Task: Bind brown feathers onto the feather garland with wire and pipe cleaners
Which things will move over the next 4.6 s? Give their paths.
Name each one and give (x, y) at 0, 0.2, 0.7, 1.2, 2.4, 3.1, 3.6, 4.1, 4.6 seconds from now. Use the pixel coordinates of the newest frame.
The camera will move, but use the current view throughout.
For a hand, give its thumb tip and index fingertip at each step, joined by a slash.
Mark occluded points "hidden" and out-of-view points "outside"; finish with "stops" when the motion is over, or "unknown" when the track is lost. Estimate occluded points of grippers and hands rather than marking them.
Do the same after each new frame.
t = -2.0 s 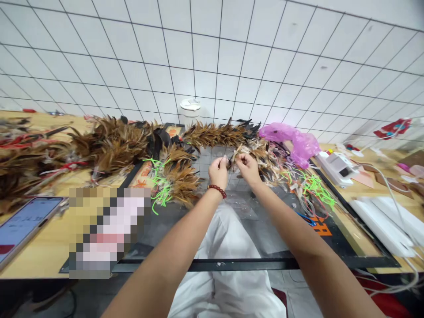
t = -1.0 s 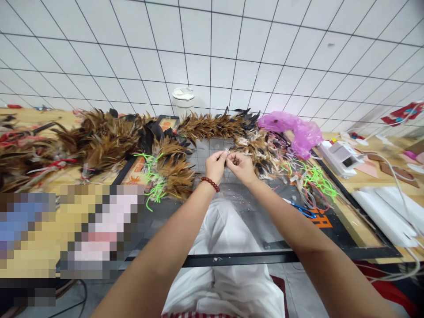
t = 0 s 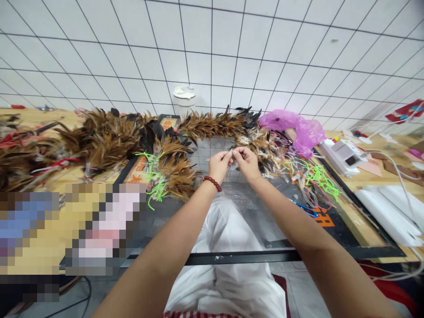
small bunch of brown feathers: (231, 159) (231, 159) (231, 159) (223, 154) (210, 151) (226, 156) (231, 158) (219, 155) (224, 157)
left hand: (234, 151)/(234, 157) (234, 152)/(234, 158) (235, 152)/(235, 159) (222, 147)/(226, 149) (213, 146)/(215, 147) (229, 147)/(229, 151) (234, 148)/(233, 154) (221, 144)/(221, 151) (227, 146)/(227, 153)
right hand: (233, 151)/(233, 154) (234, 151)/(234, 153) (235, 150)/(233, 150) (230, 152)/(231, 156) (232, 154)/(231, 157) (230, 148)/(232, 148) (237, 142)/(238, 146) (240, 163)/(232, 163) (230, 154)/(232, 154)

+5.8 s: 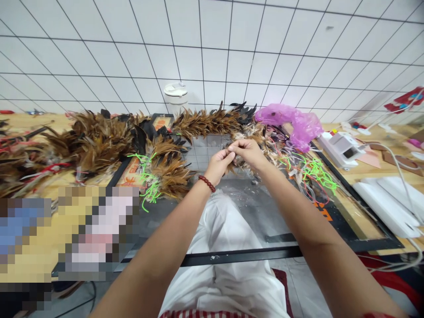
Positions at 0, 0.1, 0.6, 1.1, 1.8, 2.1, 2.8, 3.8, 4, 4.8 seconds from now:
small bunch of brown feathers: (231, 156) (229, 156) (215, 153) (215, 153) (221, 156) (227, 160) (229, 160) (220, 153) (221, 153) (229, 156)
left hand: (237, 151)/(234, 157) (233, 149)/(231, 156) (214, 145)/(216, 150) (216, 145)/(218, 151) (223, 146)/(223, 152) (229, 147)/(230, 154) (233, 146)/(234, 156) (220, 144)/(222, 148) (222, 144)/(223, 146) (231, 149)/(231, 156)
right hand: (227, 148)/(230, 152) (229, 143)/(231, 149) (230, 156)/(230, 152) (228, 161)/(224, 150) (230, 147)/(231, 147) (227, 148)/(228, 149) (226, 148)/(231, 151) (223, 148)/(226, 152) (221, 148)/(226, 151) (229, 142)/(227, 143)

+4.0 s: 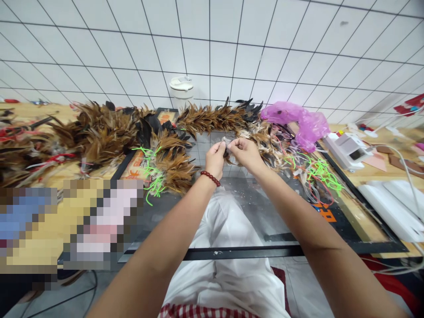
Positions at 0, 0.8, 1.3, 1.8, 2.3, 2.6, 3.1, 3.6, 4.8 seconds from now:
small bunch of brown feathers: (226, 149) (234, 153) (232, 155) (232, 155) (234, 156) (222, 153) (222, 154) (222, 154) (232, 158)
left hand: (227, 141)/(228, 143) (236, 145)/(236, 153) (235, 144)/(232, 153) (236, 145)/(234, 153) (241, 148)/(239, 155) (223, 140)/(224, 146) (221, 140)/(222, 147) (220, 140)/(222, 147) (237, 146)/(236, 154)
right hand: (226, 145)/(230, 148) (234, 139)/(232, 139) (235, 147)/(228, 143) (236, 150)/(227, 148) (233, 145)/(235, 150) (243, 154)/(240, 150) (248, 151)/(244, 152) (244, 148)/(244, 148) (238, 147)/(239, 149)

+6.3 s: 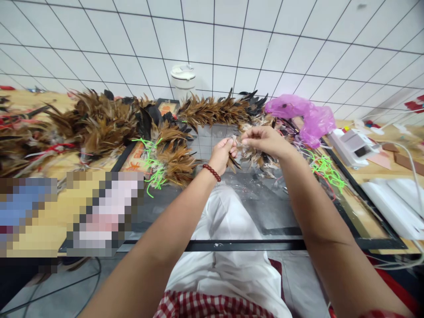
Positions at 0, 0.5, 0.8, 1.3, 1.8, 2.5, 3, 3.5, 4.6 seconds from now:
small bunch of brown feathers: (233, 152) (230, 152) (231, 151) (232, 152) (235, 153) (220, 147) (221, 148) (223, 147) (229, 147)
single curved brown feather: hidden hidden hidden hidden hidden hidden hidden (235, 143) (233, 152)
left hand: (235, 135)/(234, 145) (232, 134)/(230, 145) (234, 135)/(232, 146) (236, 137)/(234, 147) (242, 140)/(240, 150) (218, 134)/(217, 141) (220, 133)/(219, 143) (225, 131)/(225, 140) (235, 135)/(233, 138)
right hand: (241, 146)/(242, 145) (244, 160)/(246, 160) (239, 141)/(239, 140) (244, 147)/(242, 144) (239, 140)/(236, 143) (245, 148)/(234, 145) (239, 149)/(235, 151) (234, 139)/(238, 136) (228, 146)/(235, 138)

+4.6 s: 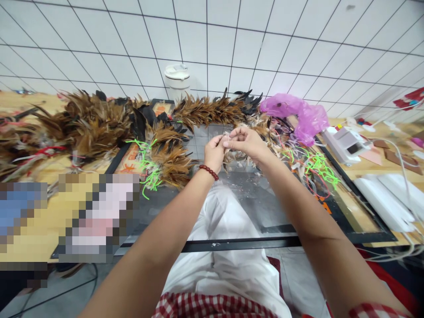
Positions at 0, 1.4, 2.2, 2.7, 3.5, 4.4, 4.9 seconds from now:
small bunch of brown feathers: (225, 147) (224, 148) (228, 149) (231, 151) (229, 149) (225, 146) (216, 139)
single curved brown feather: (229, 152) (231, 168) (230, 175) stops
left hand: (230, 135)/(228, 138) (224, 129)/(228, 134) (232, 135)/(232, 141) (235, 135)/(235, 146) (233, 134)/(231, 142) (231, 135)/(227, 132) (220, 127)/(223, 136)
right hand: (223, 145)/(230, 138) (222, 142)/(229, 147) (228, 138)/(231, 132) (232, 140)/(231, 140) (232, 137)/(224, 130) (248, 119)/(249, 124) (231, 138)/(229, 138)

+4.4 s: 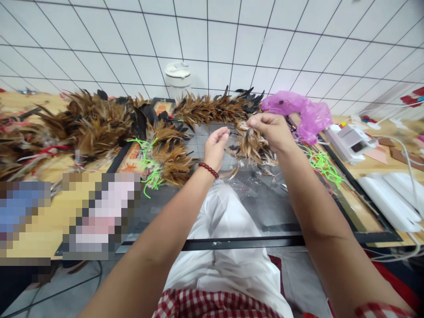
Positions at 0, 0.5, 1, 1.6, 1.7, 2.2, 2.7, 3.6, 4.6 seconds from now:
small bunch of brown feathers: (226, 144) (216, 138) (220, 140) (225, 144) (225, 144) (225, 144) (227, 144) (215, 138) (227, 144)
left hand: (232, 133)/(228, 130) (221, 125)/(224, 134) unknown
right hand: (249, 117)/(250, 122) (231, 136)/(230, 136) (230, 144)/(231, 147) (222, 137)/(232, 144) (223, 137)/(233, 144) (229, 139)/(226, 139) (229, 133)/(233, 134) (230, 152)/(230, 151) (225, 135)/(239, 133)

